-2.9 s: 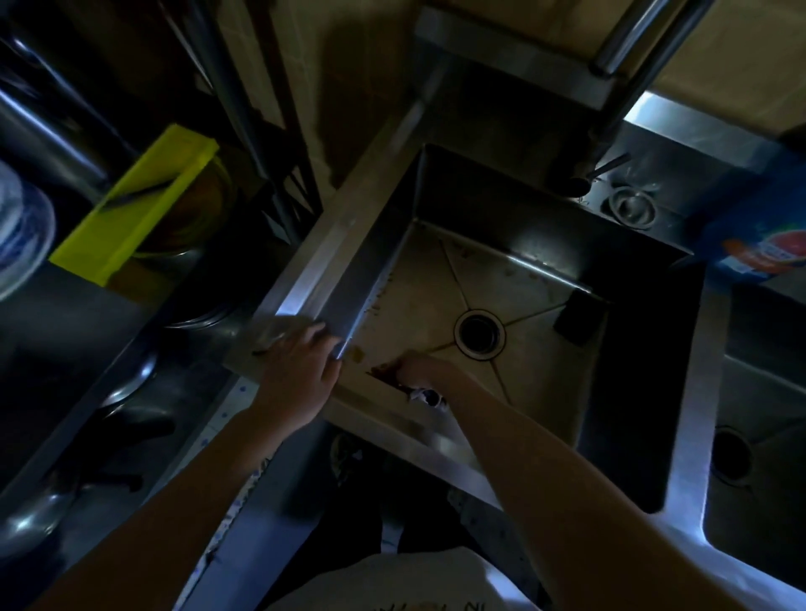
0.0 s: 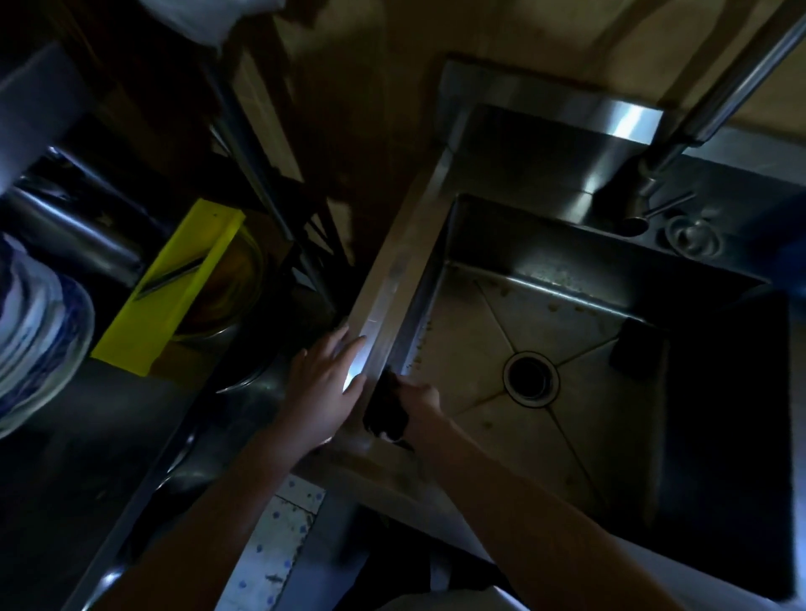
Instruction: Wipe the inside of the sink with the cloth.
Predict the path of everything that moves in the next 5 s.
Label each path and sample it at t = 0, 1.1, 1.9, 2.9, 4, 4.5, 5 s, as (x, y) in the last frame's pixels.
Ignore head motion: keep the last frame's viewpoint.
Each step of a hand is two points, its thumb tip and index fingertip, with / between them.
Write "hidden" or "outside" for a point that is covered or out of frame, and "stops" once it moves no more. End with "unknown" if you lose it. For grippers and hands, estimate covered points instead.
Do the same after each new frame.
dark cleaning cloth: (385, 407) (416, 319) (417, 322) (433, 279) hidden (530, 243) (562, 250)
left hand: (361, 377)/(364, 340) (390, 315)/(400, 280) (401, 301)/(413, 270) (416, 277)/(430, 248) (448, 239)/(456, 208) (447, 240)/(455, 207) (468, 241)/(478, 208)
right hand: (392, 379)/(391, 386) (418, 310)/(422, 299) (422, 313)/(423, 306) (435, 269)/(443, 258) unknown

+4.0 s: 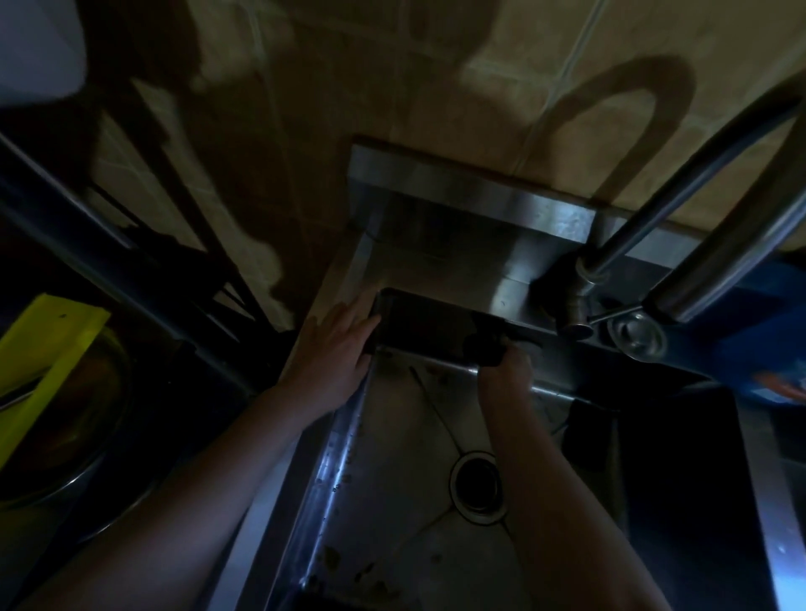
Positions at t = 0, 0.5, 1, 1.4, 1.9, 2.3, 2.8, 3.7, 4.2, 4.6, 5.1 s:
dark cleaning cloth: hidden (467, 341) (502, 345) (490, 356) (545, 370) (427, 346) (582, 383) (579, 378) (557, 378) (595, 416) (631, 427)
left hand: (369, 350)/(377, 310) (368, 351)/(376, 309) (394, 351)/(404, 309) (420, 331)/(427, 283) (420, 332)/(429, 288) (420, 331)/(431, 288) (419, 330)/(431, 286) (412, 335)/(429, 289) (429, 396)/(440, 341) (438, 471)/(449, 414) (486, 548)/(485, 485)

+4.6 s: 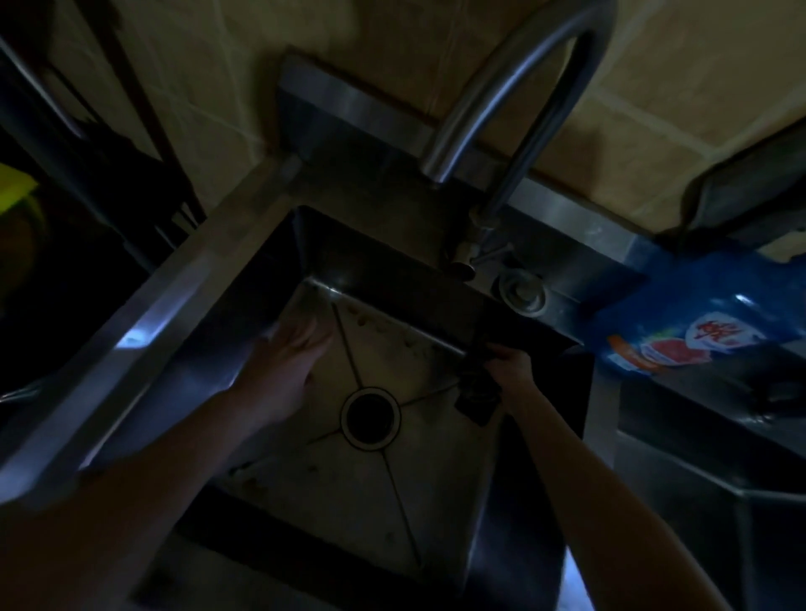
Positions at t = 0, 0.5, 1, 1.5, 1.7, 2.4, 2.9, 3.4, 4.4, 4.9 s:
dark cleaning cloth: (480, 367) (510, 383) (506, 426) (488, 562) (500, 516) (494, 599) (528, 445) (492, 569) outside (461, 575)
left hand: (309, 372)/(333, 327) (328, 436)/(342, 385) (313, 485)/(325, 430) (359, 584)/(368, 519) (386, 610)/(385, 541) outside/(428, 601) outside outside outside outside/(305, 591)
right hand: (479, 366)/(481, 352) (536, 396)/(521, 376) (529, 434)/(517, 425) (500, 542)/(490, 528) (513, 502)/(507, 492) (505, 581)/(493, 576) (547, 439)/(530, 424) (501, 556)/(485, 547) outside unknown

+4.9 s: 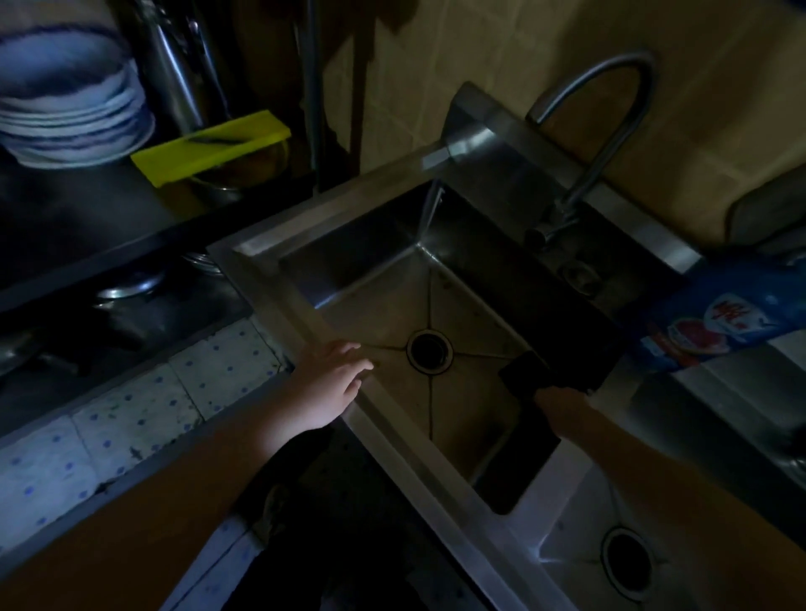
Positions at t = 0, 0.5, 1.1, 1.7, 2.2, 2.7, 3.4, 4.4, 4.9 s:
dark cleaning cloth: (466, 434) (447, 388) (433, 366) (486, 400) (495, 390) (495, 368) (420, 314) (380, 273) (334, 303)
left hand: (360, 375)/(373, 360) (328, 323)/(345, 315) (349, 312)/(364, 307) (414, 324)/(432, 320) (425, 315)/(442, 310) (427, 301)/(442, 294) (353, 243)/(369, 233) (360, 206)/(373, 199) (360, 205)/(374, 198)

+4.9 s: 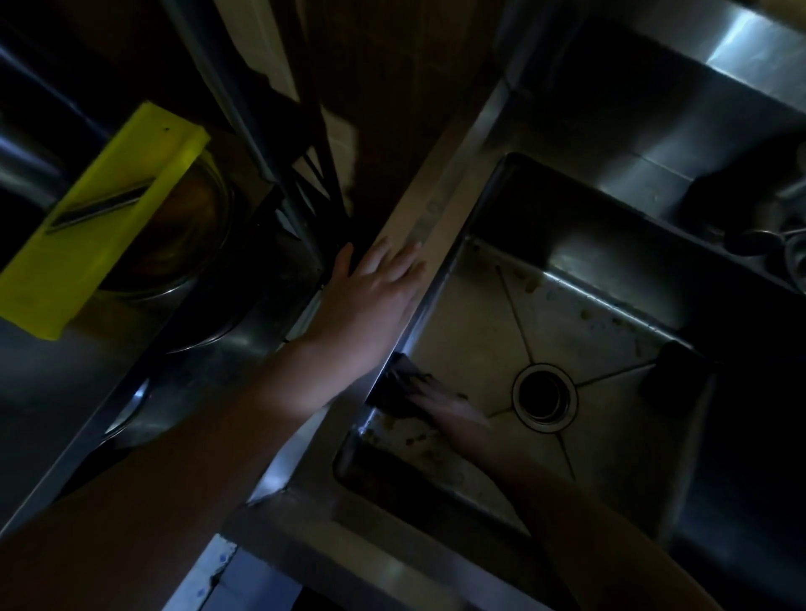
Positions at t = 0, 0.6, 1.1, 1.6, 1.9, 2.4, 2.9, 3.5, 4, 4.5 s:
dark cleaning cloth: (397, 388) (426, 332) (382, 440) (417, 460) (382, 437) (461, 489) (476, 416) (430, 414) (480, 332) (417, 359)
left hand: (414, 291)/(426, 256) (413, 291)/(424, 256) (411, 291)/(422, 258) (411, 295)/(422, 257) (409, 296)/(422, 257) (430, 355)/(426, 300) (408, 397)/(399, 343) (403, 391)/(396, 339) (409, 369)/(408, 319) (416, 341)/(420, 298)
right hand: (426, 411)/(405, 389) (428, 347)/(419, 334) (407, 455)/(386, 441) (437, 464)/(410, 455) (397, 449)/(383, 438) (490, 499)/(459, 474) (507, 437)/(483, 416) (460, 428)/(436, 410) (494, 363)/(473, 330) (441, 377)/(423, 362)

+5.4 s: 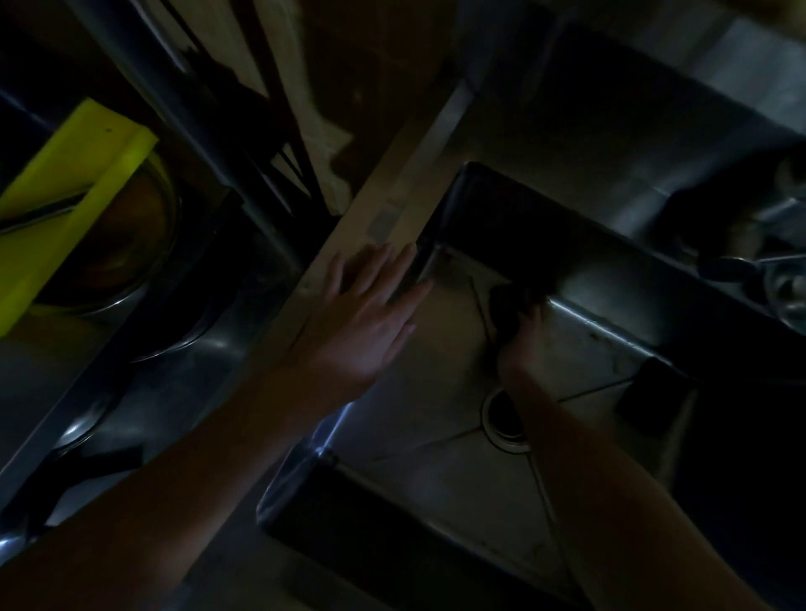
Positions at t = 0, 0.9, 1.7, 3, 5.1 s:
dark cleaning cloth: (508, 311) (595, 341) (573, 346) (524, 387) (490, 530)
left hand: (411, 322)/(420, 277) (460, 327)/(468, 286) (414, 349)/(424, 301) (422, 467)/(442, 413) outside
right hand: (511, 332)/(515, 303) (604, 366)/(602, 338) (586, 363)/(582, 340) (535, 409)/(520, 384) (491, 516)/(488, 506)

